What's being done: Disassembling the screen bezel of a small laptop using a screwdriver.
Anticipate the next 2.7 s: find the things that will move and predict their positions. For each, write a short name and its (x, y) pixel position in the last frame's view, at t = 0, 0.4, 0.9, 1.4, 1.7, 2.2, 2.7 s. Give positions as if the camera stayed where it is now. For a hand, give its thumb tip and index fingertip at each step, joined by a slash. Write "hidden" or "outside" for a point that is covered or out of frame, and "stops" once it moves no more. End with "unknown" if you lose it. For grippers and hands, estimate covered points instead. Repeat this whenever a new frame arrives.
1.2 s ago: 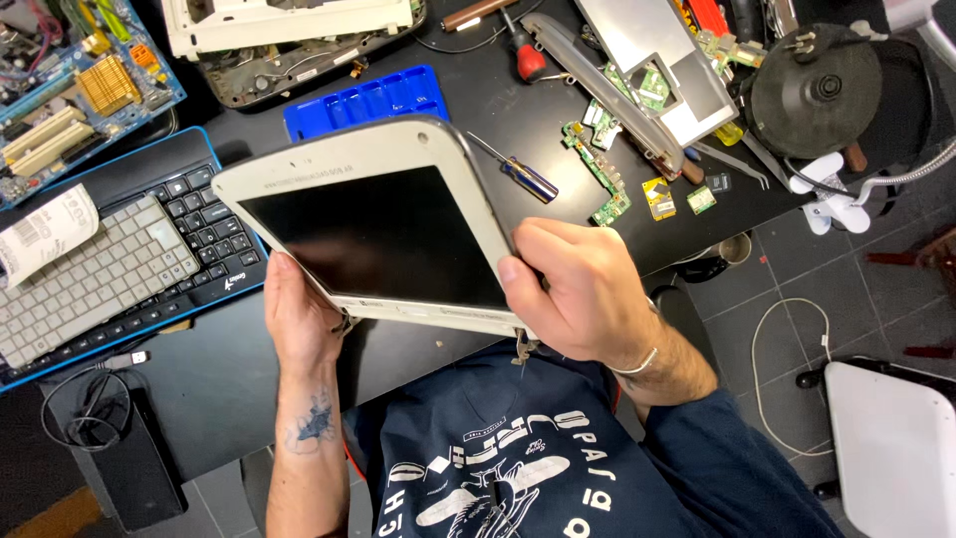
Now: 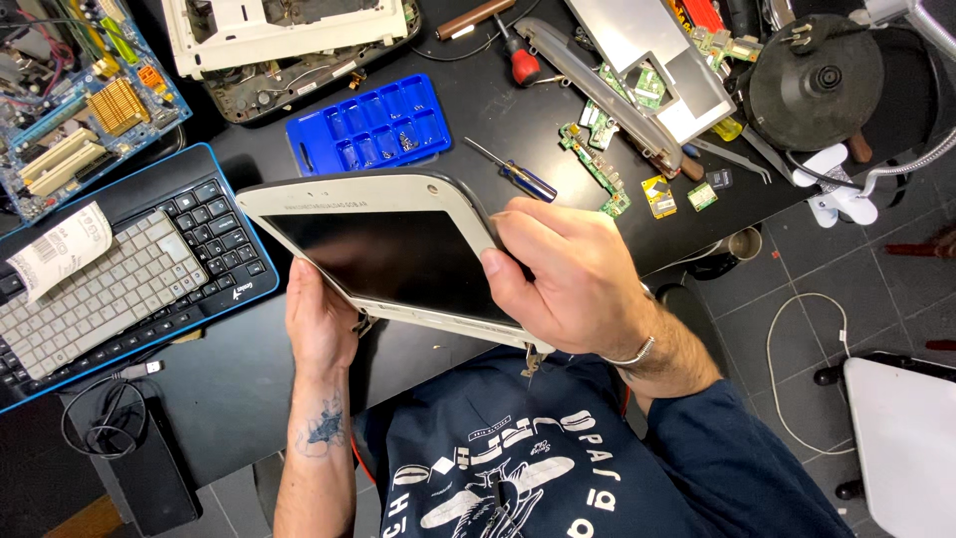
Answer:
small laptop screen with white bezel: (399, 262) (402, 269) (404, 269) (394, 253) (384, 228) (425, 213) (427, 242)
left hand: (298, 264)/(319, 242) (300, 265)/(322, 243) (300, 260)/(322, 240) (289, 268)/(311, 250) (281, 267)/(298, 247) (319, 272)/(332, 255) (326, 289)/(338, 319)
right hand: (487, 248)/(506, 265) (491, 213)/(508, 239) (489, 216)/(510, 243) (514, 180)/(525, 221) (543, 218)/(527, 244) (566, 218)/(549, 223) (545, 235)/(544, 251)

